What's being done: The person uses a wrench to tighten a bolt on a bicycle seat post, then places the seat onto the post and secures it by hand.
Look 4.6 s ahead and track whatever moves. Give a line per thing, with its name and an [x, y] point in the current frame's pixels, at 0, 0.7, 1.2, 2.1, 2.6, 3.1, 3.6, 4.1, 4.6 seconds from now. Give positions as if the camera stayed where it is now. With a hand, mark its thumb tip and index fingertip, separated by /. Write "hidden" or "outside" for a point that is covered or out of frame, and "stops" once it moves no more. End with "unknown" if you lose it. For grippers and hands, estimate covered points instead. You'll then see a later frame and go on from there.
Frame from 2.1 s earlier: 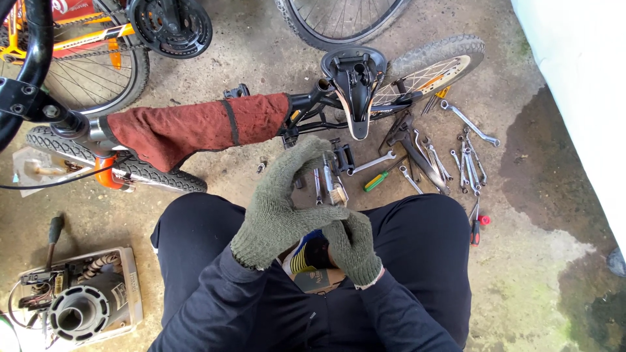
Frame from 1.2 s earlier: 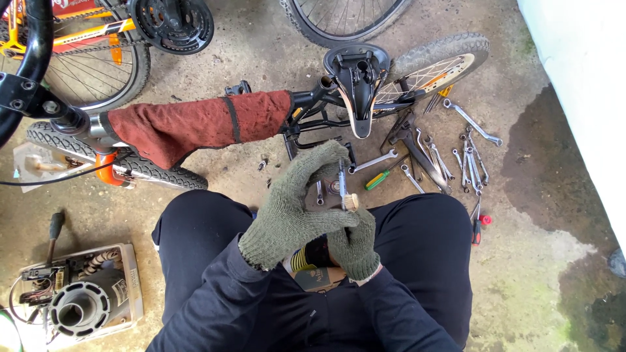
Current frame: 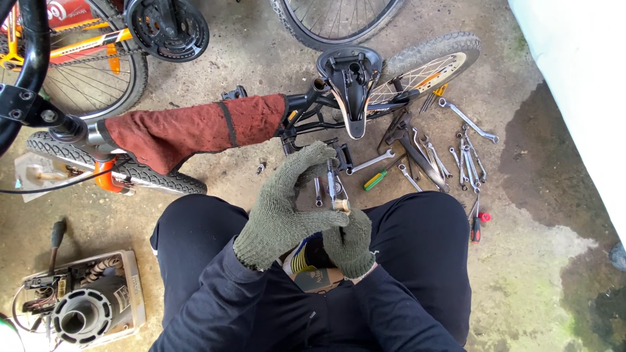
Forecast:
metal clamp bolt: [331, 181] [328, 177] [328, 175] [357, 193] [336, 173] [338, 165] stops
white and teal toothbrush: [342, 208] [343, 203] [342, 205] [401, 170] [347, 175] [371, 158] [365, 159] [364, 170] [355, 174]
left hand: [342, 226]/[323, 151] [338, 219]/[321, 149] [337, 218]/[319, 146] [359, 201]/[357, 191] [338, 180]/[339, 181] [332, 174]/[331, 193] [327, 180]/[332, 188] [335, 177]/[334, 180] [328, 177]/[333, 185]
right hand: [325, 221]/[330, 220] [328, 220]/[328, 212] [330, 218]/[331, 216] [368, 188]/[369, 185] [348, 197]/[354, 175] [363, 181]/[369, 171] [356, 185]/[363, 173] [357, 187]/[364, 176] [350, 188]/[359, 173]

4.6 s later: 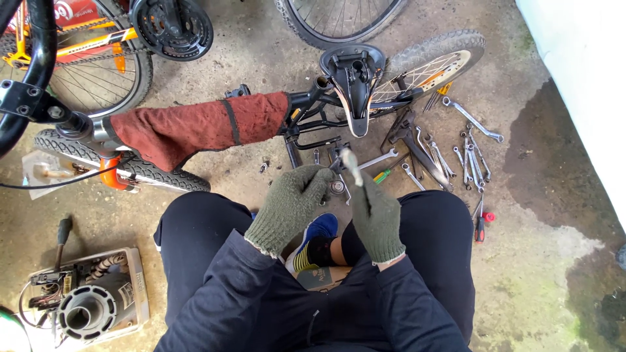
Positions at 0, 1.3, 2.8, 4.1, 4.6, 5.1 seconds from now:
metal clamp bolt: [336, 162] [352, 185] [313, 168] [311, 167] [326, 180] [328, 176]
white and teal toothbrush: [355, 171] [376, 150] [328, 198] [329, 200] [339, 171] [339, 169]
left hand: [327, 175]/[333, 182] [361, 211]/[359, 162] [314, 207]/[306, 138] [320, 211]/[305, 138] [333, 216]/[323, 144] [334, 208]/[317, 141]
right hand: [350, 185]/[360, 170] [349, 217]/[348, 196] [322, 228]/[318, 218] [326, 225]/[320, 219] [329, 212]/[331, 198] [332, 212]/[334, 196]

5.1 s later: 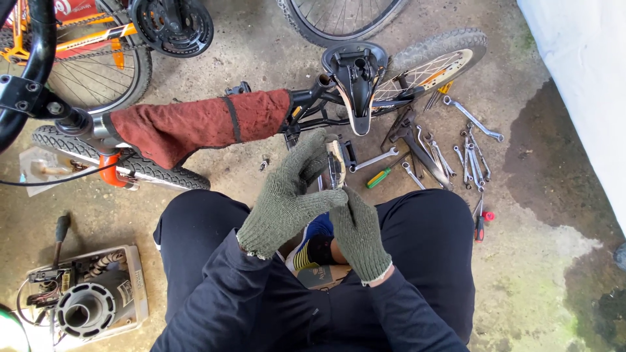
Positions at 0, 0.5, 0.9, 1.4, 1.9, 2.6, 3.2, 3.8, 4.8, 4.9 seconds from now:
metal clamp bolt: [332, 171] [314, 157] [312, 156] [321, 160] [334, 171] [312, 153] [272, 128] [278, 138] [288, 135] [291, 134]
white and teal toothbrush: [340, 165] [334, 192] [333, 194] [334, 179] [338, 162] [325, 175] [319, 166] [318, 192] [311, 154] [315, 148]
left hand: [337, 204]/[321, 136] [329, 202]/[313, 129] [327, 201]/[302, 126] [338, 205]/[317, 128] [339, 203]/[322, 135] [320, 189]/[302, 127] [286, 144]/[263, 117] [255, 133]/[285, 133] [269, 132]/[281, 128] [267, 131]/[279, 129]
right hand: [333, 209]/[335, 193] [330, 222]/[323, 216] [328, 221]/[320, 223] [326, 217]/[324, 218] [323, 211]/[319, 209] [318, 209]/[310, 207] [309, 192]/[305, 196] [311, 204]/[313, 205] [311, 166]/[316, 157] [311, 168]/[317, 157]

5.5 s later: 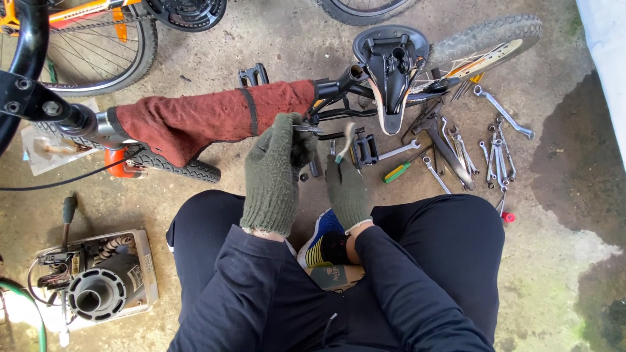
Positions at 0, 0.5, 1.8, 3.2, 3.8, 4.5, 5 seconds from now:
metal clamp bolt: [306, 128] [294, 133] [372, 134] [428, 131] [428, 140] hidden hidden
white and teal toothbrush: [345, 147] [321, 172] hidden hidden hidden hidden hidden
black bicycle saddle: [391, 68] [391, 68] [391, 68] [375, 67] [391, 67] [369, 159] [374, 167]
left hand: [283, 118]/[295, 118] [274, 118]/[274, 110] [350, 125]/[354, 124] [381, 91]/[375, 105] [386, 99]/[380, 112] [353, 191]/[344, 188] [362, 201]/[344, 202]
right hand: [333, 164]/[330, 166] [316, 187]/[324, 190] [368, 150]/[367, 127] [442, 127]/[444, 122] [448, 137]/[451, 134] [363, 191]/[384, 152] [378, 171]/[390, 163]

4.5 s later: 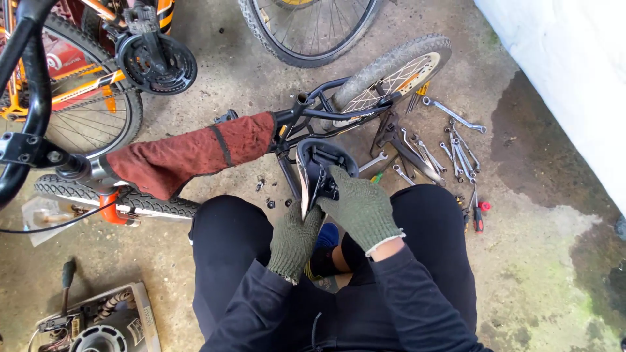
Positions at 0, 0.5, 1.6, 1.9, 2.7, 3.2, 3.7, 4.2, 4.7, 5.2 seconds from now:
black bicycle saddle: [323, 174] [329, 181] [340, 187] [338, 187] [331, 189] [313, 192] [270, 216] [268, 212] [266, 209] [271, 206]
left hand: [314, 203]/[309, 204] [326, 212]/[314, 217] [336, 212]/[338, 179] [330, 209]/[337, 178] [326, 213]/[332, 181] [308, 215]/[311, 195] [263, 242]/[270, 213] [274, 224]/[266, 207] [264, 208]/[257, 197] [265, 207]/[257, 196]
right hand: [325, 203]/[336, 166] [333, 183]/[341, 174] [334, 207]/[347, 192] [333, 205]/[344, 188] [330, 208]/[341, 183] [308, 217]/[318, 181] [271, 232]/[285, 194] [275, 234]/[280, 195] [304, 215]/[296, 197] [306, 216]/[314, 198]

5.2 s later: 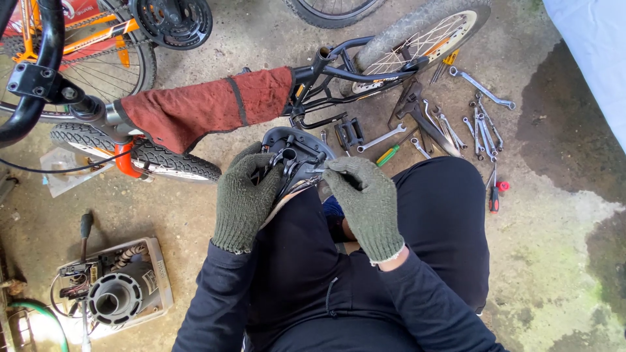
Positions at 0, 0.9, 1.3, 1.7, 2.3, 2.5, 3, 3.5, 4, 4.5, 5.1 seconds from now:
metal clamp bolt: [317, 170] [301, 174] [297, 174] [295, 172] [297, 174] [298, 173] [297, 173] [297, 176] stops
left hand: [282, 170]/[274, 159] [284, 169]/[280, 156] [285, 175]/[281, 156] [284, 176]/[280, 157] [287, 179]/[279, 160] [294, 189]/[281, 166] [290, 176]/[273, 162] [296, 184]/[276, 157] [286, 182]/[275, 153] [286, 185]/[276, 154] [282, 199]/[269, 160]
right hand: [325, 181]/[334, 163] [312, 181]/[315, 172] [303, 186]/[316, 170] [301, 189]/[301, 172] [309, 189]/[309, 176] stops

